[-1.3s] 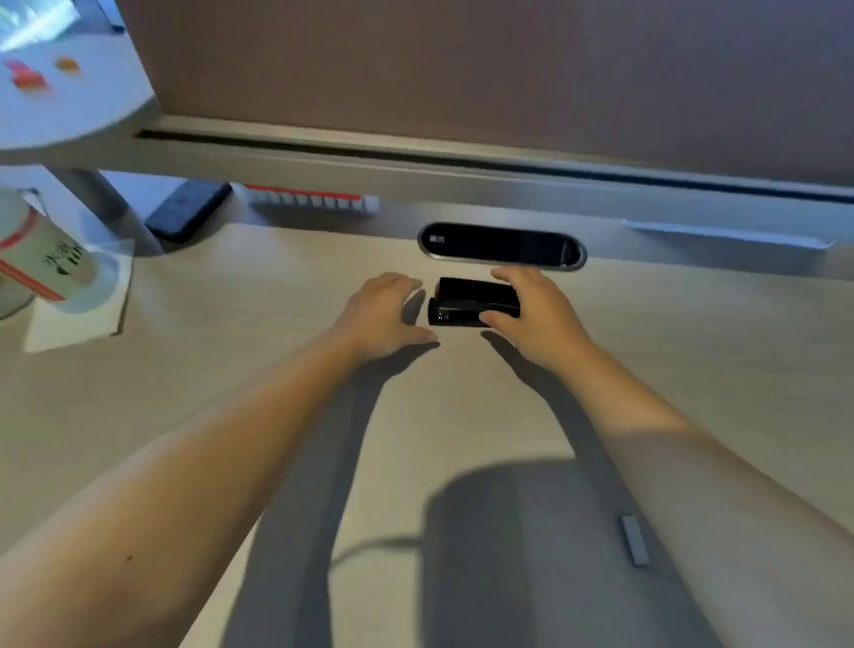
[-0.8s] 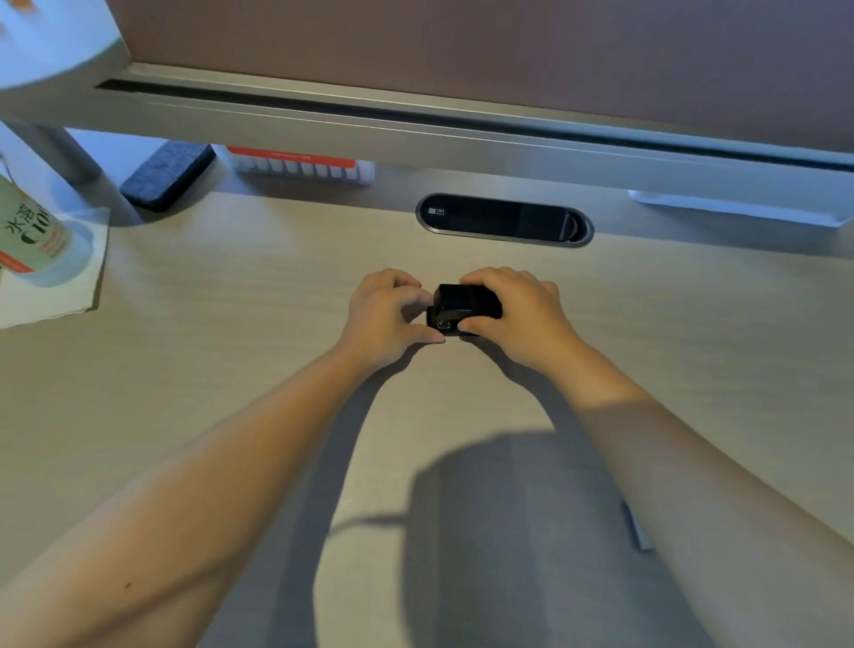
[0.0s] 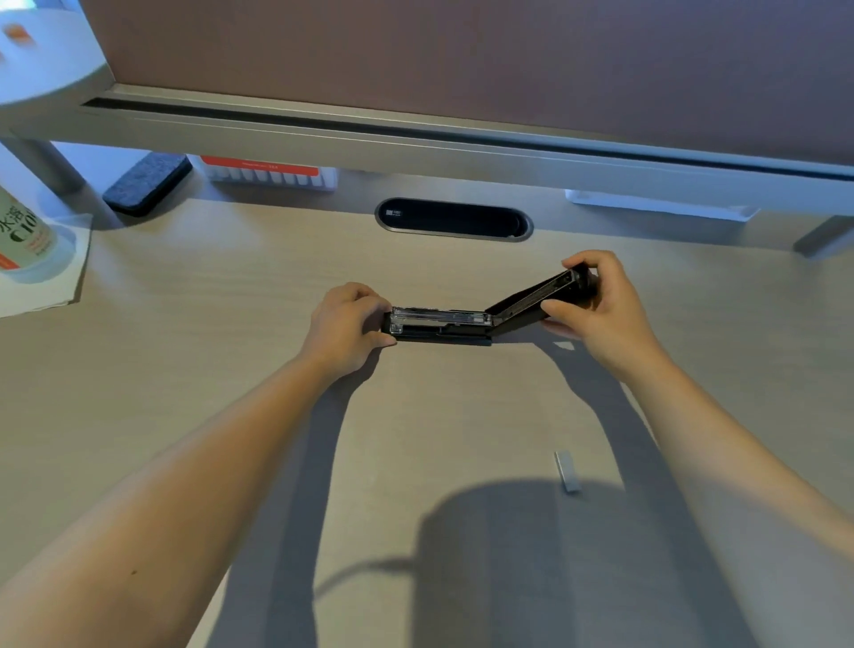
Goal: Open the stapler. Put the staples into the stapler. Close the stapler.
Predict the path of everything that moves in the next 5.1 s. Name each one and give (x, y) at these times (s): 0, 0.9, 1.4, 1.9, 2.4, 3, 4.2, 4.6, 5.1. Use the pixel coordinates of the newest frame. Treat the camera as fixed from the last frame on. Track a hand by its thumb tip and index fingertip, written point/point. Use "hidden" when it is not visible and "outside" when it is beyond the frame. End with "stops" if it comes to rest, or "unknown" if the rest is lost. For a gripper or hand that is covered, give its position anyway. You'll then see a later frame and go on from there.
black stapler: (460, 323) (490, 384) (483, 445) (462, 582) (459, 596) (457, 599) (454, 593) (442, 582) (443, 595)
silver strip of staples: (567, 470) (547, 510) (533, 535) (440, 617) (433, 644) outside outside stops
left hand: (391, 338)/(388, 311) (423, 395)/(416, 361) (415, 452)/(411, 411) (399, 583)/(402, 527) (398, 599)/(401, 541) (399, 599)/(402, 542) (374, 576)/(374, 521) (355, 562)/(360, 514) (367, 563)/(366, 511)
right hand: (541, 300)/(558, 267) (552, 458)/(589, 429) (543, 523)/(542, 506) (453, 591)/(451, 557) (446, 606)/(441, 577) (447, 616)/(440, 578) (500, 617)/(518, 559) (544, 598)/(580, 561) (521, 569)/(573, 585)

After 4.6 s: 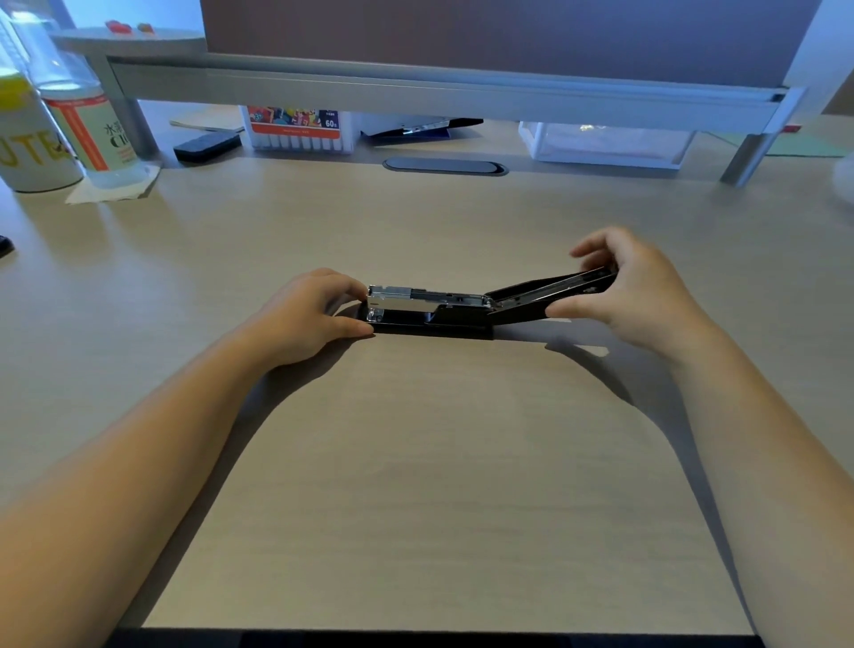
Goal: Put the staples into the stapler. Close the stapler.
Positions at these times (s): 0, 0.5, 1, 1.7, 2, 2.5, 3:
black stapler: (451, 313) (453, 306) (433, 290) (439, 296) (438, 299) (443, 299) (453, 213)
left hand: (372, 322)/(377, 294) (383, 318)/(382, 289) (388, 317)/(388, 288) (399, 252)/(394, 282) (395, 266)/(388, 287) (390, 325)/(387, 297) (416, 227)/(410, 215)
right hand: (541, 309)/(564, 256) (513, 247)/(549, 203) (417, 284)/(408, 237) (452, 320)/(457, 277) (453, 316)/(458, 276) (472, 323)/(484, 271) (476, 228)/(496, 193)

